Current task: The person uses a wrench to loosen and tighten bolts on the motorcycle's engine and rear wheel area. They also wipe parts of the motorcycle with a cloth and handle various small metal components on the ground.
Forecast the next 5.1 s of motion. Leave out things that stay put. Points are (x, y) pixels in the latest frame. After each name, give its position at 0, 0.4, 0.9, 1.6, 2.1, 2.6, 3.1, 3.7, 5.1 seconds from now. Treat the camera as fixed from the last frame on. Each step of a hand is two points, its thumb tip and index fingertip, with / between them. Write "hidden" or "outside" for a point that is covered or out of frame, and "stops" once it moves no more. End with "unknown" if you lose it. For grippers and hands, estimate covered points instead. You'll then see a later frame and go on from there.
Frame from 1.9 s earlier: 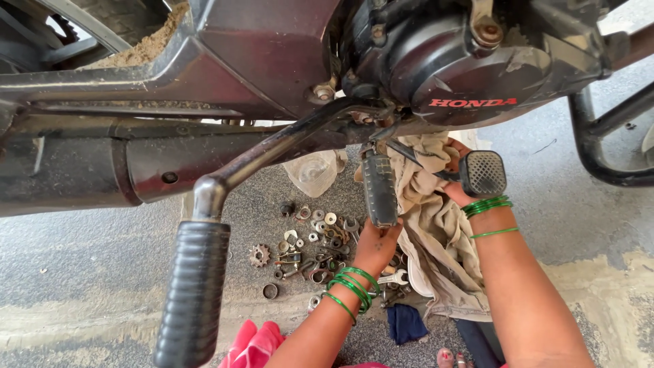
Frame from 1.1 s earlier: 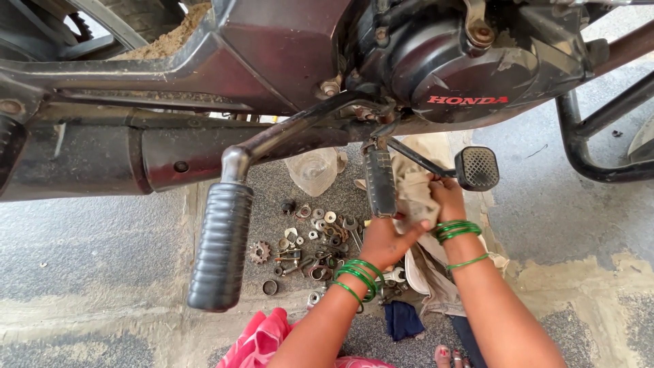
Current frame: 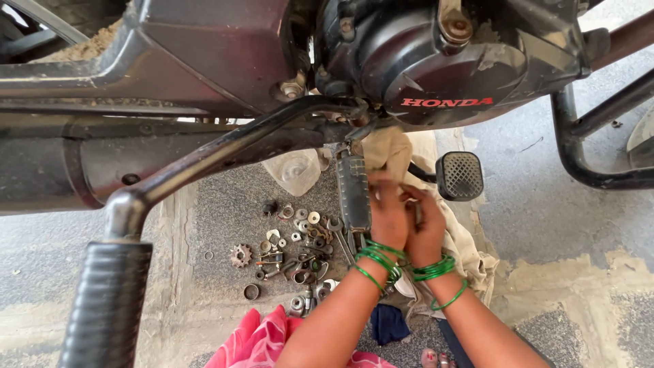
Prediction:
beige cloth: (399, 169) (426, 197) (422, 198) (423, 201) (431, 202) (435, 214) (419, 208) (394, 216) (398, 237)
left hand: (392, 180)/(394, 172) (391, 176)/(391, 139) (403, 178)/(413, 164) (364, 173)/(363, 166) (382, 155)/(386, 147) (419, 179)/(424, 179) (386, 187)/(389, 178) (351, 194)/(360, 174) (354, 236)/(347, 228)
right hand: (409, 205)/(405, 194) (398, 213)/(393, 198) (394, 219)/(389, 208) (393, 222)/(389, 217) (397, 222)/(394, 223) (389, 227)/(392, 222) (368, 230)/(373, 230) (353, 239)/(355, 234) (374, 249)/(379, 232)

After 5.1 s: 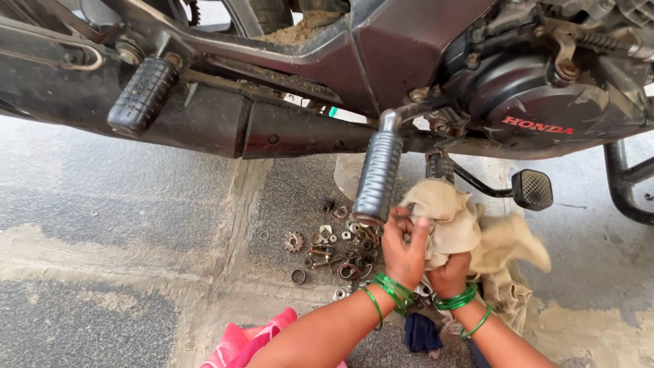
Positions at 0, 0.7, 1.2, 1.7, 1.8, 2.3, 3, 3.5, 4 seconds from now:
beige cloth: (455, 230) (445, 219) (437, 220) (449, 235) (450, 235) (477, 246) (490, 243) (446, 213) (452, 246)
left hand: (422, 219)/(414, 214) (413, 237)/(401, 228) (383, 174)/(387, 174) (409, 183)/(401, 170) (411, 184)/(406, 173) (429, 182)/(419, 172) (426, 182)/(428, 178) (434, 191)/(407, 173) (425, 204)/(410, 186)
right hand: (426, 241)/(431, 228) (454, 214)/(443, 220) (463, 184)/(441, 178) (456, 209)/(447, 202) (460, 209)/(451, 202) (485, 232)/(472, 212) (529, 229)/(522, 202) (454, 180)/(453, 169) (455, 232)/(449, 210)

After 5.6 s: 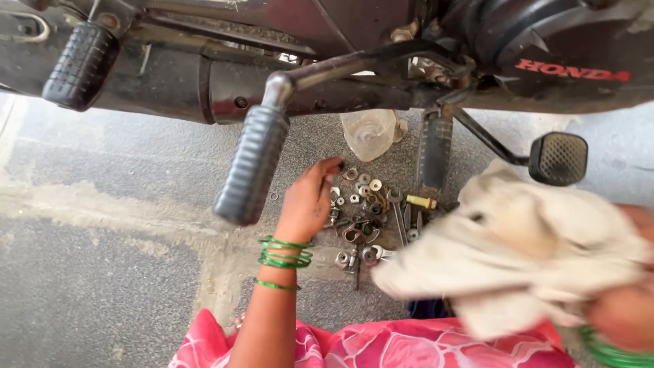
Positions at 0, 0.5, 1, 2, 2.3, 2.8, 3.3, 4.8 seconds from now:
beige cloth: (516, 250) (570, 278) (606, 296) (542, 271) stops
shiny open-ended wrench: hidden (403, 254) (416, 257) (356, 148) (404, 118) (398, 111) (473, 168) (560, 210)
left hand: (329, 180)/(337, 161) (350, 211)/(358, 202) (395, 258)/(400, 251) (337, 170)/(349, 167) (387, 142)/(398, 137) (365, 131)/(389, 135) (421, 121)/(426, 130) (435, 90)/(440, 82)

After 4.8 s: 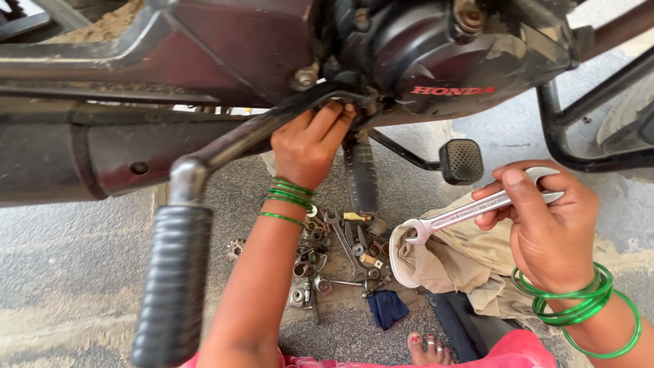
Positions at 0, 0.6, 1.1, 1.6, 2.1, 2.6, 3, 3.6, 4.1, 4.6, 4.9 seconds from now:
shiny open-ended wrench: (480, 206) (456, 189) (326, 186) (327, 170) (307, 156) (311, 159) (337, 126) (345, 185) (339, 177) (331, 154) (333, 134)
left hand: (345, 116)/(348, 108) (322, 143)/(316, 139) (330, 145)/(350, 149) (343, 136)/(362, 152) (339, 125)/(350, 146) (341, 122)/(352, 139) (354, 130)/(346, 145) (358, 149)/(362, 150) (357, 140)/(366, 140) (350, 139)/(354, 133) (349, 137)/(347, 128)
right hand: (513, 176)/(498, 177) (482, 179)/(473, 167) (351, 253)/(346, 207) (378, 212)/(372, 204) (385, 199)/(378, 192) (387, 189)/(382, 183) (389, 194)/(383, 187) (353, 237)/(350, 236) (362, 211)/(345, 228) (355, 228)/(339, 230) (359, 228)/(343, 233)

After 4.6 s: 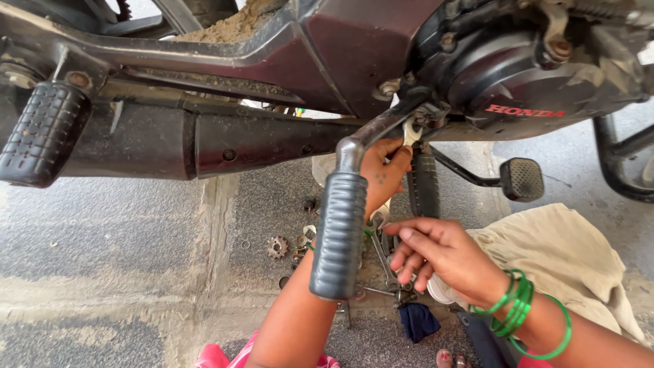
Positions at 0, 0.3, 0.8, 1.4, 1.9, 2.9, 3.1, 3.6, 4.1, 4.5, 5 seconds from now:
shiny open-ended wrench: (401, 158) (407, 140) (418, 133) (345, 198) (313, 227) (309, 258) (309, 258) (309, 258) (309, 258) (309, 258) hidden
left hand: (410, 148)/(410, 143) (410, 146)/(406, 137) (400, 154)/(400, 147) (321, 221)/(315, 220) (317, 237)/(312, 236) (330, 295)/(329, 286) (325, 288)/(328, 285) (351, 275)/(349, 268) (328, 262)/(326, 250) (328, 247)/(328, 237) (331, 246)/(330, 236)
right hand: (409, 232)/(389, 233) (412, 233)/(392, 236) (412, 232)/(392, 235) (406, 293)/(405, 284) (402, 311)/(389, 295) (408, 289)/(403, 280) (410, 290)/(405, 282) (408, 289)/(398, 282) (410, 290)/(407, 287) (413, 289)/(410, 285) (417, 289)/(411, 283)

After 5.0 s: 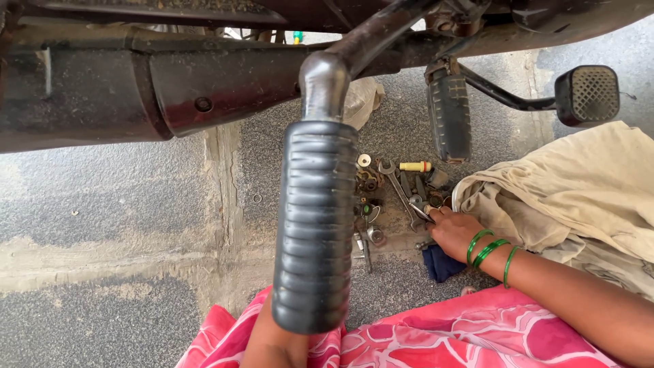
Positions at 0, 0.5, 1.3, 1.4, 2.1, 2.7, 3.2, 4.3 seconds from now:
beige cloth: (564, 194) (564, 194) (564, 194) (564, 194) (564, 194) (564, 194) (564, 194) (611, 189)
thin shiny metal pin: (420, 212) (417, 208) hidden hidden (414, 206) (426, 201) (437, 205) (537, 197)
small looped metal clip: hidden hidden (403, 202) (403, 202) (407, 230) stops
left hand: (347, 197)/(345, 187) (337, 224)/(336, 214) (337, 235)/(335, 226) (337, 236)/(335, 227) (337, 235)/(336, 228) (335, 232)/(335, 227) (349, 189)/(350, 186) (388, 183)/(398, 171)
right hand: (443, 237)/(437, 231) (434, 228)/(428, 223) (413, 201)/(412, 206) (412, 203)/(411, 208) (426, 226)/(422, 220) (447, 224)/(438, 213) (455, 221)/(444, 215) (547, 215)/(544, 212)

